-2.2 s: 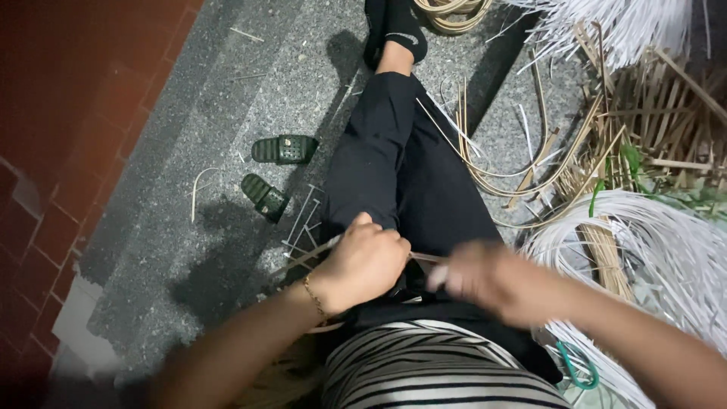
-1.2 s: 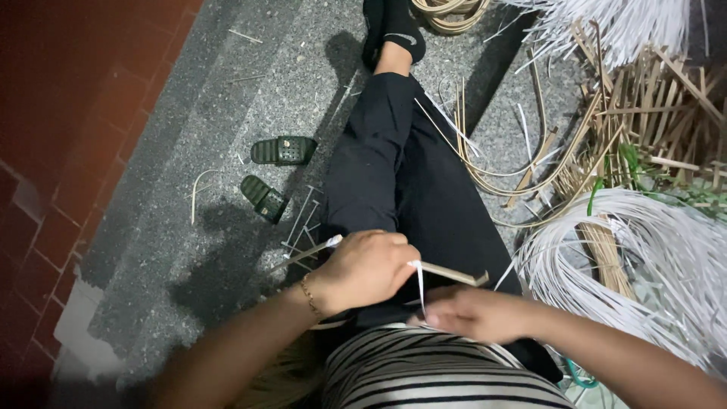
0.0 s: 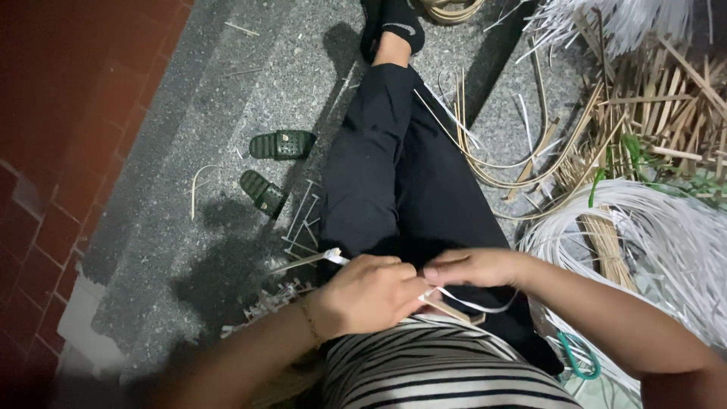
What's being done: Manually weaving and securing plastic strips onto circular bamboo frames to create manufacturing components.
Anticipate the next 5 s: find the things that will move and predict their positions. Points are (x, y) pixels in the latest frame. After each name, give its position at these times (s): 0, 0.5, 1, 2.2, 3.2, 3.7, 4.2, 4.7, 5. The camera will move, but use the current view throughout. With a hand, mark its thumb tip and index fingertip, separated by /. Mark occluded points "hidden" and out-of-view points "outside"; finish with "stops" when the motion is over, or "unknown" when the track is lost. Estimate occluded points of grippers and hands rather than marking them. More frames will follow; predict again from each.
bent bamboo frame: (331, 256) (329, 241) (330, 254) (321, 245) (319, 248) (315, 248) (317, 247) (311, 255) (306, 248)
white plastic strip: (454, 299) (417, 300) (429, 247) (426, 287) (426, 279) (432, 263) (437, 286) (424, 290) (422, 278)
left hand: (424, 303)/(417, 294) (411, 272)/(400, 273) (421, 286)/(404, 279) (418, 267)/(409, 265) (423, 279)/(416, 276) (425, 293)/(415, 287) (426, 302)/(423, 292) (419, 275)/(414, 273) (415, 275)/(405, 273)
right hand: (432, 276)/(431, 289) (448, 329)/(447, 331) (437, 230)/(442, 238) (445, 315)/(433, 310) (437, 278)/(432, 283) (443, 258)/(443, 264) (438, 278)/(435, 291) (431, 303)/(430, 310) (446, 300)/(434, 300)

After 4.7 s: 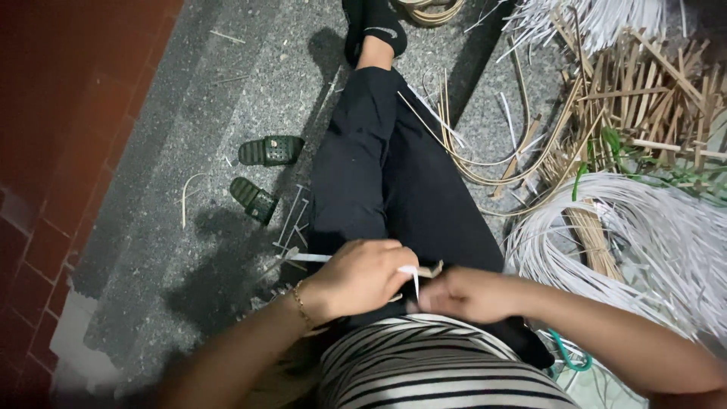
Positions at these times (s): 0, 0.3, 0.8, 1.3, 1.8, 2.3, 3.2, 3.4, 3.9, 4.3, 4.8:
bent bamboo frame: (300, 257) (295, 251) (298, 251) (300, 243) (305, 239) (300, 229) (307, 279) (317, 277) (312, 272) (315, 291) (302, 270)
white plastic strip: (416, 285) (412, 273) (418, 277) (420, 268) (425, 250) (395, 233) (336, 270) (339, 272) (355, 278) (291, 231) (390, 255)
left hand: (409, 270)/(404, 268) (406, 271)/(396, 269) (409, 268)/(405, 266) (416, 270)/(411, 265) (418, 261)/(410, 259) (410, 240)/(412, 232) (352, 205)/(358, 194) (357, 211)/(365, 196) (376, 215)/(372, 195) (351, 241)/(362, 240) (384, 231)/(387, 229)
right hand: (424, 298)/(424, 304) (436, 294)/(425, 294) (430, 297)/(422, 305) (434, 280)/(427, 287) (438, 260)/(446, 253) (420, 221)/(414, 205) (390, 260)/(382, 254) (393, 229)/(385, 217) (379, 236)/(369, 225) (377, 238)/(363, 223) (371, 232)/(368, 211)

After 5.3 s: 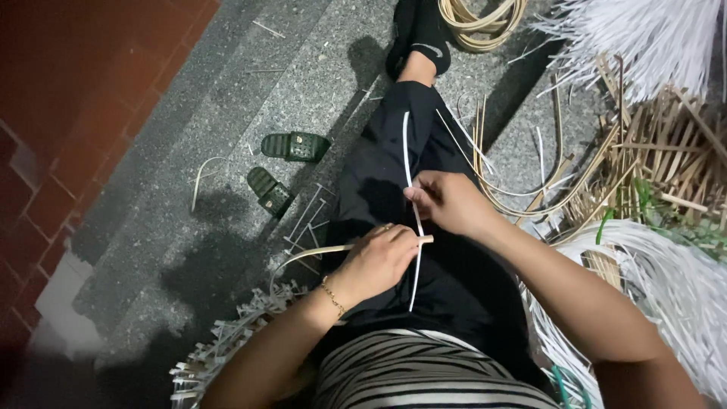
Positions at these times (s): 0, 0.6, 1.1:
white plastic strip: (410, 182) (409, 267) (430, 199)
left hand: (418, 249)/(412, 244) (400, 239)/(402, 228) (417, 239)/(428, 232)
right hand: (407, 193)/(421, 204) (420, 280)/(404, 261) (427, 208)/(420, 221)

